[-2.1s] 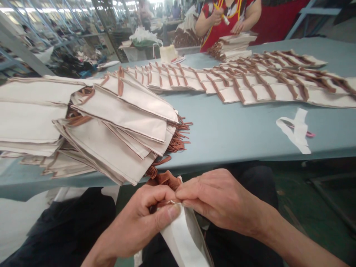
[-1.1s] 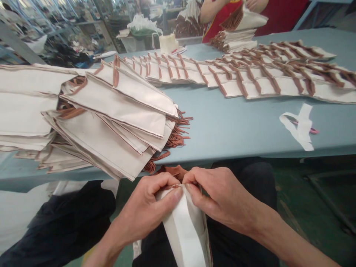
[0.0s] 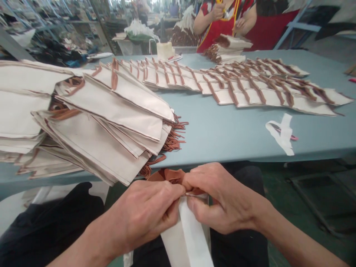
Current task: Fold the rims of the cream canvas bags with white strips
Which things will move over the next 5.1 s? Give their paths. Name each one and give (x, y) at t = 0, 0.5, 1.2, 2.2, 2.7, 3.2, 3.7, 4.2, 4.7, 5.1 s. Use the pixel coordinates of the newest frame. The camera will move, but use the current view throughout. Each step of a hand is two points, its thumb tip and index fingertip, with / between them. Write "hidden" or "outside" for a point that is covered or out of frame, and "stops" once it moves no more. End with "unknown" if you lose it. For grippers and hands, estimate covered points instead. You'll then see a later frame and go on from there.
cream canvas bag with brown lining: (182, 222) (187, 224) (188, 226) (195, 209) (208, 207) (196, 217) (200, 219) (195, 219) (192, 224) (186, 226)
left hand: (174, 195)/(182, 199) (178, 200)/(191, 204) (196, 208)/(178, 221) (169, 192)/(151, 202) (199, 204)/(196, 207) (182, 197)/(191, 207) (186, 195)/(197, 207) (177, 200)/(181, 209) (180, 190)/(185, 201) (177, 198)/(172, 206)
right hand: (195, 201)/(201, 201) (193, 190)/(207, 206) (207, 205)/(211, 219) (231, 205)/(238, 219) (206, 192)/(224, 203) (206, 204)/(217, 208) (205, 200)/(218, 208) (202, 208)/(210, 213) (196, 199)/(202, 211) (189, 200)/(200, 211)

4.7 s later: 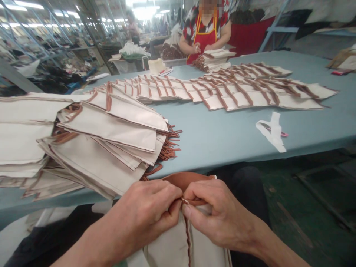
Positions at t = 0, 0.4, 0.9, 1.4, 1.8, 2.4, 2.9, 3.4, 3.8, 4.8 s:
cream canvas bag with brown lining: (185, 230) (179, 233) (178, 237) (188, 235) (187, 235) (182, 239) (190, 228) (198, 223) (196, 224) (193, 229)
left hand: (172, 198)/(178, 208) (171, 206)/(166, 214) (174, 207)/(169, 217) (183, 209)/(181, 222) (186, 209)/(182, 220) (178, 204)/(176, 220) (177, 210)/(185, 219) (184, 213)/(193, 207) (194, 211)/(181, 225) (176, 216)/(167, 211)
right hand: (188, 205)/(194, 217) (183, 207)/(193, 217) (188, 208)/(190, 219) (197, 201)/(199, 215) (196, 200)/(198, 215) (194, 204)/(191, 206) (201, 217)/(205, 219) (206, 210)/(209, 213) (211, 216)/(208, 223) (208, 221)/(223, 224)

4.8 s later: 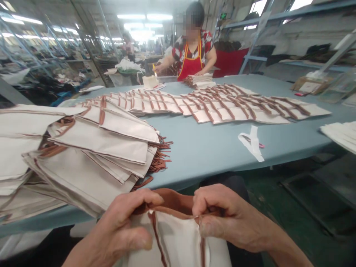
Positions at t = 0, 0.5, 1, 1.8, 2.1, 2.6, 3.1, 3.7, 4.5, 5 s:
cream canvas bag with brown lining: (177, 237) (190, 241) (183, 241) (185, 251) (184, 251) (188, 247) (184, 250) (183, 242) (176, 227) (187, 232)
left hand: (161, 226)/(154, 222) (180, 231)/(175, 235) (180, 220)/(174, 228) (167, 213)/(165, 224) (169, 221)/(175, 229) (165, 223)/(175, 223) (173, 222)/(170, 231) (174, 222)/(152, 236) (137, 202)/(145, 214) (179, 212)/(173, 224)
right hand: (189, 226)/(205, 231) (178, 230)/(196, 227) (184, 213)/(192, 223) (184, 216)/(186, 224) (186, 223)/(196, 227) (182, 221)/(187, 230) (190, 223)/(192, 242) (192, 212)/(196, 218) (186, 219)/(203, 220) (189, 217)/(198, 220)

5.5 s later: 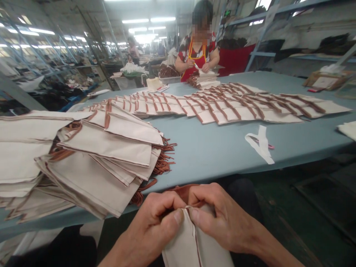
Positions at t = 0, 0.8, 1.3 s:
cream canvas bag with brown lining: (192, 234) (187, 247) (182, 249)
left hand: (184, 208)/(178, 226) (180, 225)/(175, 239) (173, 223)/(167, 232)
right hand: (190, 211)/(205, 218) (196, 226)/(199, 233) (186, 222)/(195, 227)

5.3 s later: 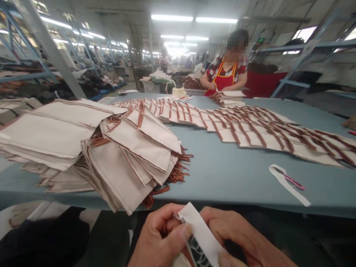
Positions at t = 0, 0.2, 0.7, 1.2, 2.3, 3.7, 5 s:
cream canvas bag with brown lining: (182, 258) (176, 257) (179, 248) (186, 250) (189, 247) (187, 240) (188, 262)
white fabric strip: (202, 233) (195, 239) (195, 224) (200, 244) (203, 257) (195, 227) (194, 252)
left hand: (193, 225)/(193, 227) (185, 216)/(179, 241) (183, 215)/(177, 241) (185, 219)/(191, 222) (186, 231)/(188, 254) (189, 217)/(189, 247) (188, 233)/(189, 248)

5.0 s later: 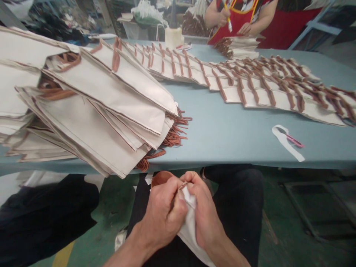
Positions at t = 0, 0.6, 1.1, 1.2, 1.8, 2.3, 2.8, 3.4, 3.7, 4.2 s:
cream canvas bag with brown lining: (184, 215) (173, 219) (172, 207) (174, 206) (184, 223) (189, 221) (187, 215) (185, 215) (183, 212) (189, 217)
white fabric strip: (190, 208) (181, 209) (189, 212) (192, 216) (199, 249) (186, 242) (191, 239) (189, 236) (188, 235) (197, 242)
left hand: (183, 191)/(185, 203) (183, 193)/(169, 208) (176, 183)/(167, 200) (178, 183)/(168, 199) (195, 206)/(179, 223) (193, 206)/(172, 216) (191, 211)/(174, 213) (179, 200)/(186, 206) (180, 210)/(192, 204) (178, 212)/(192, 208)
right hand: (187, 184)/(186, 187) (182, 183)/(177, 184) (190, 218)/(198, 241) (193, 227)/(198, 250) (211, 203)/(198, 182) (197, 205)/(211, 217) (191, 209)/(202, 214) (188, 202)/(193, 208) (190, 212)/(194, 213) (202, 213)/(202, 220)

